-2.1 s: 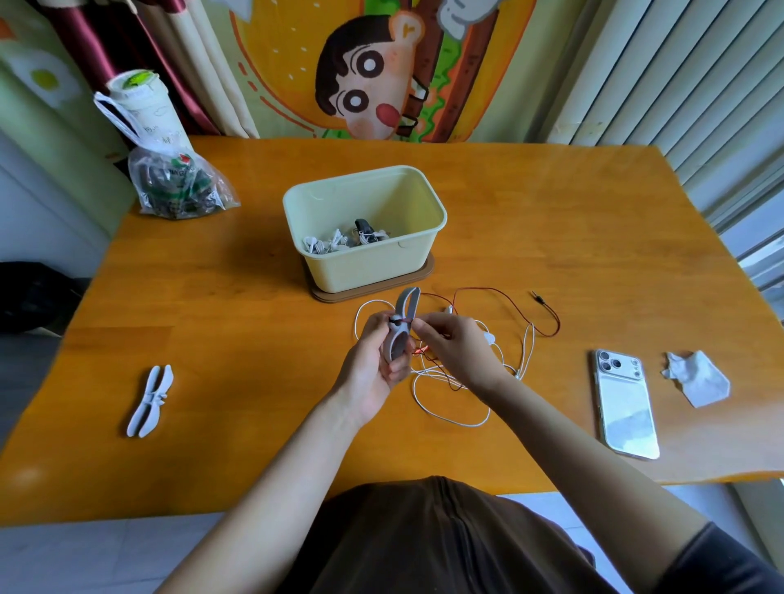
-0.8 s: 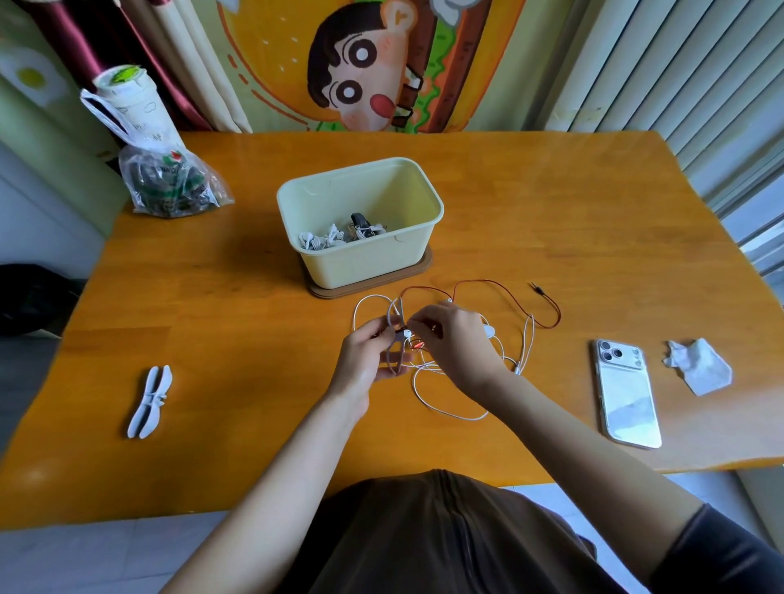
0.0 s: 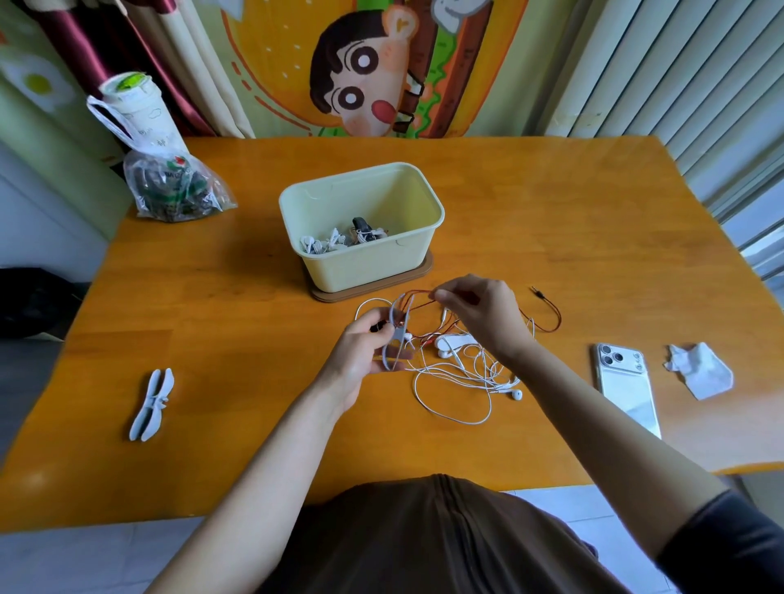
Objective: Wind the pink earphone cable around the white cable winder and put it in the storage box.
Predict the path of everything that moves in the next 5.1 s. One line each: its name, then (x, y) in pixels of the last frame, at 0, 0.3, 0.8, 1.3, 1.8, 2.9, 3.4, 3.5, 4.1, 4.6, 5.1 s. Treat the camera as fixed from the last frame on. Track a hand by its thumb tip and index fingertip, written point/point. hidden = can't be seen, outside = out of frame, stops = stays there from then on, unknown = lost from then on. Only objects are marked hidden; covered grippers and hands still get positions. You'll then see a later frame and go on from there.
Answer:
white cable winder: (396, 334) (407, 321) (392, 316) (398, 314) (398, 331) (415, 312) (387, 321) (402, 339) (436, 344) (389, 303) (417, 350)
pink-red earphone cable: (441, 311) (444, 308) (458, 303) (460, 303) (459, 304) (459, 300) (456, 306) (460, 313) (455, 320) (453, 314) (447, 335)
left hand: (393, 324)/(413, 316) (404, 318)/(420, 303) (388, 311)/(402, 301) (387, 306)/(401, 297) (391, 320)/(394, 326) (406, 306)/(422, 297) (380, 317)/(384, 314) (397, 334)/(399, 328) (434, 349)/(444, 344) (388, 300)/(396, 298) (411, 343)/(416, 331)
right hand: (435, 291)/(432, 293) (435, 304)/(433, 307) (415, 340)/(408, 353) (411, 353)/(410, 369) (416, 347)/(411, 367) (433, 327)/(434, 348) (419, 330)/(413, 346) (428, 313)/(426, 331) (457, 290)/(454, 305) (416, 338)/(411, 356) (442, 313)/(439, 330)

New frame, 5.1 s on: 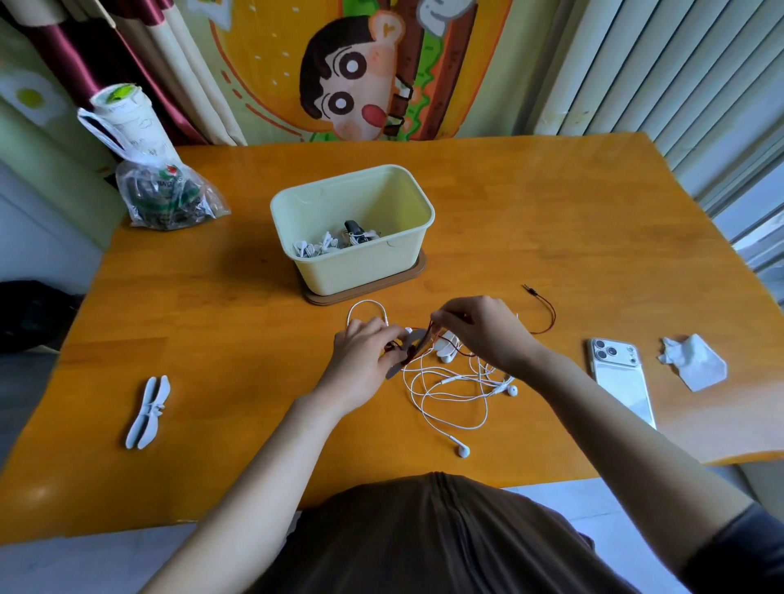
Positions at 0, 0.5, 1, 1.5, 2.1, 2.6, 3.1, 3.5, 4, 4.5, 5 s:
white cable winder: (410, 349) (426, 333) (386, 295) (385, 298) (411, 349) (434, 332) (395, 290) (397, 318) (428, 345) (432, 343) (378, 289)
pink-red earphone cable: (439, 333) (461, 348) (418, 333) (417, 335) (431, 335) (447, 318) (415, 311) (412, 330) (443, 328) (444, 328) (398, 307)
left hand: (404, 342)/(409, 331) (423, 333)/(432, 325) (380, 292)/(390, 286) (378, 293)/(389, 290) (406, 340)/(411, 327) (438, 334)/(443, 328) (391, 288)/(399, 286) (393, 318)/(393, 311) (425, 348)/(432, 341) (433, 344)/(438, 335) (376, 288)/(382, 281)
right hand: (433, 312)/(431, 328) (435, 301)/(431, 326) (420, 319)/(416, 346) (419, 325)/(408, 341) (434, 310)/(429, 314) (447, 286)/(446, 296) (428, 319)/(418, 335) (422, 331)/(415, 342) (450, 290)/(451, 308) (453, 284)/(449, 300) (413, 325)/(408, 345)

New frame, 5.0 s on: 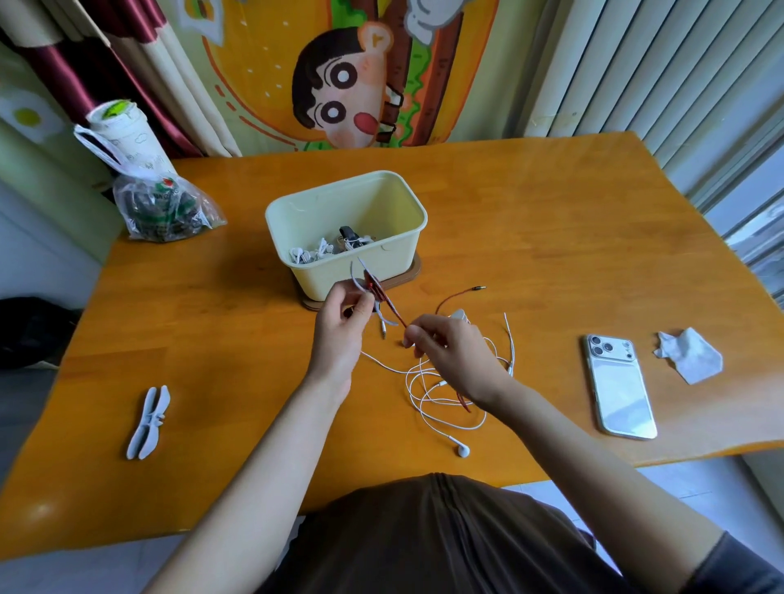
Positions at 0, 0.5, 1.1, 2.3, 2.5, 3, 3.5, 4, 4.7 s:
white cable winder: (372, 291) (411, 346) (368, 275) (422, 345) (406, 321) (358, 287) (375, 302) (387, 307) (410, 366)
pink-red earphone cable: (392, 309) (421, 337) (380, 285) (427, 351) (414, 316) (367, 294) (381, 307) (390, 315) (421, 353)
left hand: (370, 291)/(376, 284) (405, 345)/(410, 336) (362, 278)/(369, 262) (417, 350)/(428, 345) (403, 323)/(416, 295) (352, 285)/(363, 279) (369, 300)/(368, 297) (378, 307)/(377, 295) (412, 357)/(422, 355)
right hand: (408, 326)/(404, 346) (435, 296)/(433, 312) (414, 324)/(408, 342) (436, 315)/(432, 319) (433, 322)/(427, 325) (405, 320)/(400, 342) (403, 322)/(400, 345) (413, 321)/(414, 348) (449, 292)/(454, 316)

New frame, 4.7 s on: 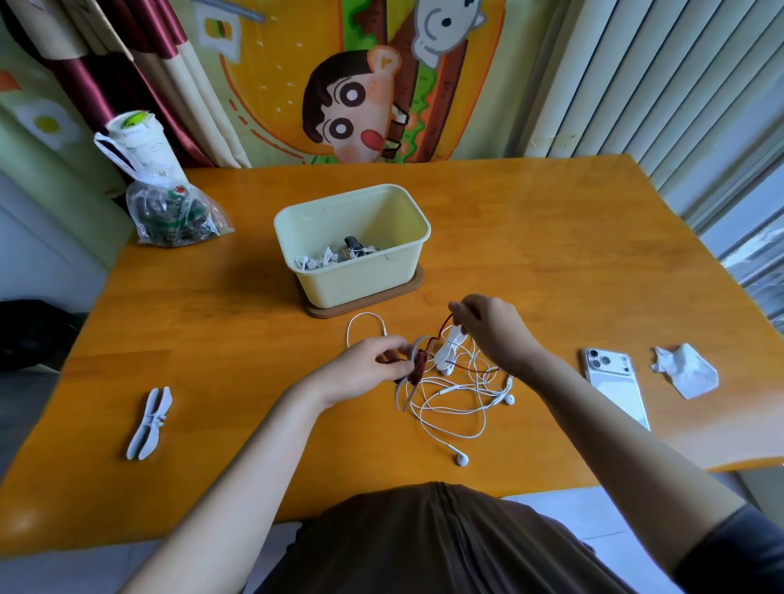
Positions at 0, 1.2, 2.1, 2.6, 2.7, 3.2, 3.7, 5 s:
white cable winder: (412, 371) (397, 377) (380, 313) (400, 350) (412, 352) (412, 375) (421, 328) (413, 382)
pink-red earphone cable: (423, 359) (405, 376) (384, 313) (408, 341) (420, 350) (422, 365) (423, 329) (422, 373)
left hand: (415, 362)/(424, 361) (414, 358)/(413, 369) (375, 300)/(383, 304) (406, 344)/(405, 344) (418, 349)/(418, 349) (424, 360)/(423, 364) (421, 324)/(429, 319) (422, 371)/(422, 373)
right hand: (452, 300)/(455, 323) (421, 341)/(418, 337) (409, 341)/(400, 353) (435, 302)/(429, 316) (442, 299)/(436, 310) (440, 300)/(437, 306) (429, 324)/(422, 335) (435, 328)/(437, 330)

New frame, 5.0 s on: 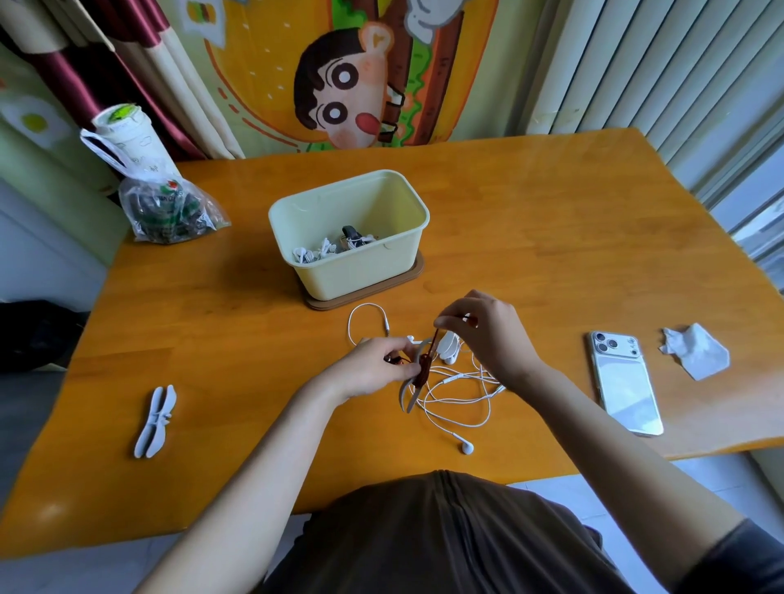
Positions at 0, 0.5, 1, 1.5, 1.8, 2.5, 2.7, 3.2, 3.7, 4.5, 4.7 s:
white cable winder: (415, 374) (420, 325) (395, 314) (382, 323) (415, 373) (418, 329) (414, 320) (415, 324) (411, 323) (389, 325) (374, 310)
pink-red earphone cable: (424, 365) (424, 325) (395, 309) (387, 325) (423, 367) (431, 320) (428, 323) (424, 324) (423, 320) (398, 320) (381, 303)
left hand: (424, 363)/(424, 364) (417, 327)/(427, 320) (391, 307)/(397, 311) (377, 313)/(386, 323) (424, 347)/(419, 345) (424, 321)/(431, 326) (414, 318)/(421, 314) (405, 316)/(419, 304) (413, 317)/(425, 306) (386, 321)/(396, 308) (373, 307)/(373, 296)
right hand: (435, 319)/(437, 320) (434, 326)/(436, 344) (418, 352)/(407, 355) (420, 345)/(412, 345) (419, 340)/(420, 342) (452, 303)/(449, 315) (442, 310)/(441, 321) (432, 311)/(433, 315) (427, 315)/(432, 325) (409, 326)/(399, 335) (402, 328)/(387, 305)

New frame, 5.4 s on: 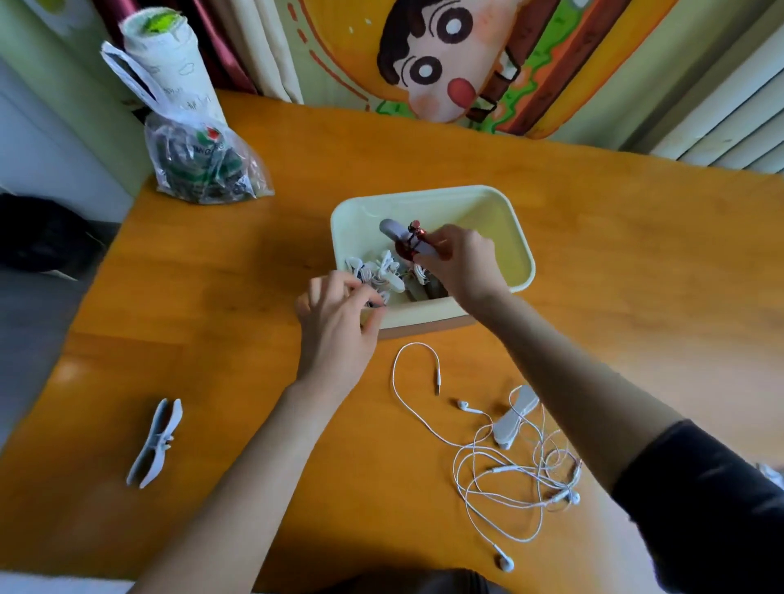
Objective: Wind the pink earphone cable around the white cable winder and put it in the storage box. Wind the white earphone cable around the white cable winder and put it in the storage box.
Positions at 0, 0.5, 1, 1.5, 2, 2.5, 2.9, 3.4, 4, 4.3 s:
white cable winder: (409, 239) (383, 261) stops
pink-red earphone cable: (410, 242) (380, 261) stops
white earphone cables: (503, 472) (503, 472) (503, 472) (503, 472) (499, 475) (505, 475) (517, 452) (562, 450) (557, 478) (540, 473)
white cable winder: (516, 416) (516, 416) (516, 416) (497, 427) (479, 437) (466, 434) stops
left hand: (379, 310)/(375, 307) (378, 309)/(369, 308) (355, 395)/(344, 361) (351, 391)/(345, 348) (412, 416)/(410, 394) (442, 400)/(448, 410) (378, 381)/(390, 398) (459, 318)/(480, 326) (546, 322)/(532, 330) (488, 361)/(488, 389)
right hand: (417, 255)/(425, 245) (390, 271)/(394, 271) (399, 274)/(395, 266) (479, 389)/(488, 361) (496, 413)/(488, 402) (496, 417)/(495, 413) (582, 375)/(584, 380) outside/(779, 232) (611, 311)/(599, 349) outside

